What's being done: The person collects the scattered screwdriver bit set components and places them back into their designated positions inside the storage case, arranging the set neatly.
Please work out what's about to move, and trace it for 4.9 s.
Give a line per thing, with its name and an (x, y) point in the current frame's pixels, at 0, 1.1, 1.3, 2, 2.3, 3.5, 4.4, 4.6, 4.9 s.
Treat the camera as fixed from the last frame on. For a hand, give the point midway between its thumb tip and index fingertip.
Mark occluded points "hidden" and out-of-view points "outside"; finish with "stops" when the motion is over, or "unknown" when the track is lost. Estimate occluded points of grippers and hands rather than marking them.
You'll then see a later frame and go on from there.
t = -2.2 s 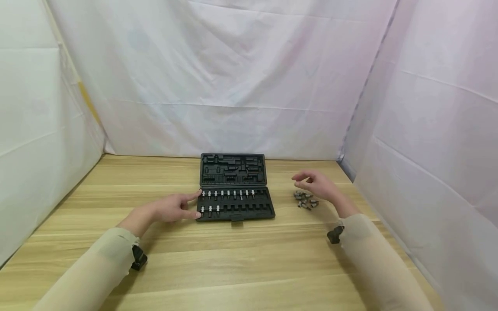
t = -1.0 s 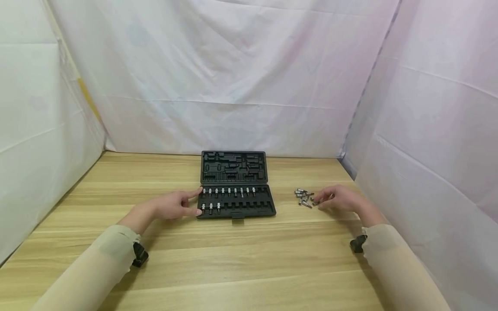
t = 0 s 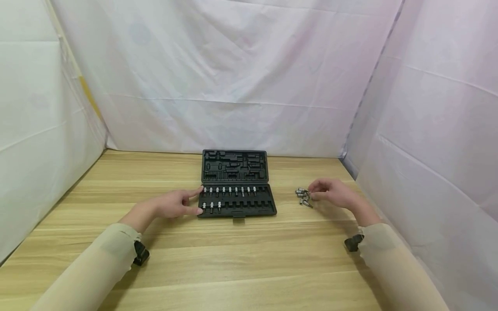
silver screwdriver bit socket: (309, 194) (281, 185) (276, 184) (261, 188) stops
right hand: (311, 194) (281, 184) (276, 183) (261, 188) (260, 189) (259, 184) (286, 187) (296, 192) (314, 196)

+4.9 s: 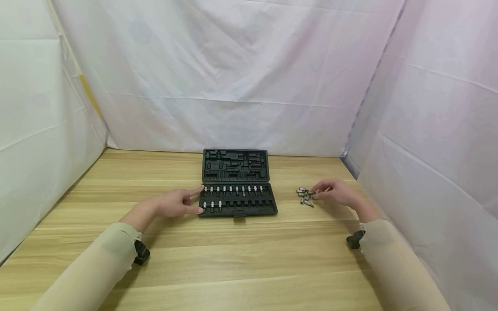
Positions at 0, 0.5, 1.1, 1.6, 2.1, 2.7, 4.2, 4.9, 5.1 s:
silver screwdriver bit socket: (314, 197) (315, 197) (314, 196) (309, 186) (296, 183) (284, 180) (267, 188) stops
right hand: (315, 195) (319, 198) (317, 199) (310, 187) (296, 181) (287, 179) (265, 183) stops

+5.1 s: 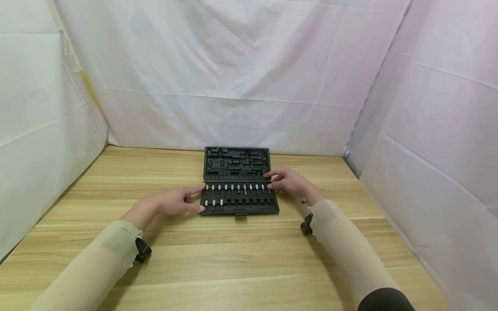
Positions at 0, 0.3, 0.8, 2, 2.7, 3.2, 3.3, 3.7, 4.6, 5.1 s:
silver screwdriver bit socket: hidden hidden hidden (315, 193) (307, 181) (285, 180) (281, 181) (263, 185) (235, 194) (229, 200)
right hand: (267, 182) (272, 180) (299, 182) (319, 193) (306, 180) (285, 180) (280, 180) (262, 184) (234, 194) (229, 199)

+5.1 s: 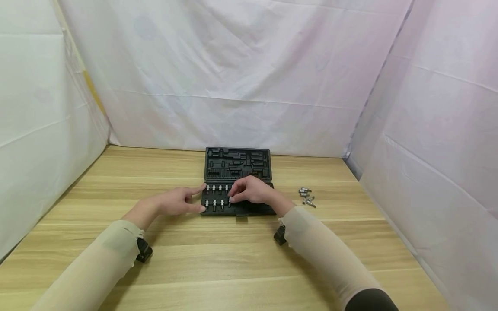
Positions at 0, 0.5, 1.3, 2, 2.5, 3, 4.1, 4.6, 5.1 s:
silver screwdriver bit socket: hidden hidden hidden hidden hidden hidden (312, 200) (310, 194) (300, 186)
right hand: (230, 200) (229, 202) (225, 201) (229, 198) (262, 187) (304, 192) (315, 201) (314, 194) (300, 185)

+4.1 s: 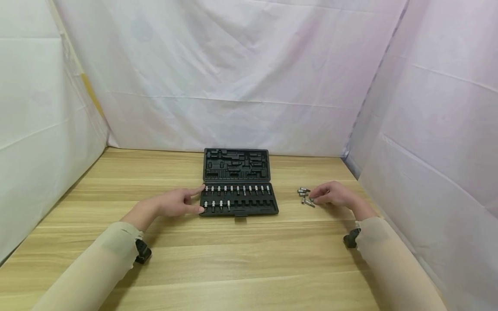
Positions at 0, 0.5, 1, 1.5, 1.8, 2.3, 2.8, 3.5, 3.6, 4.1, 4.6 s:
silver screwdriver bit socket: (310, 200) (309, 194) (298, 186) (279, 185) (268, 186) (251, 190) (239, 193) (236, 201) stops
right hand: (313, 201) (312, 193) (298, 185) (279, 184) (268, 185) (250, 190) (239, 192) (235, 201) stops

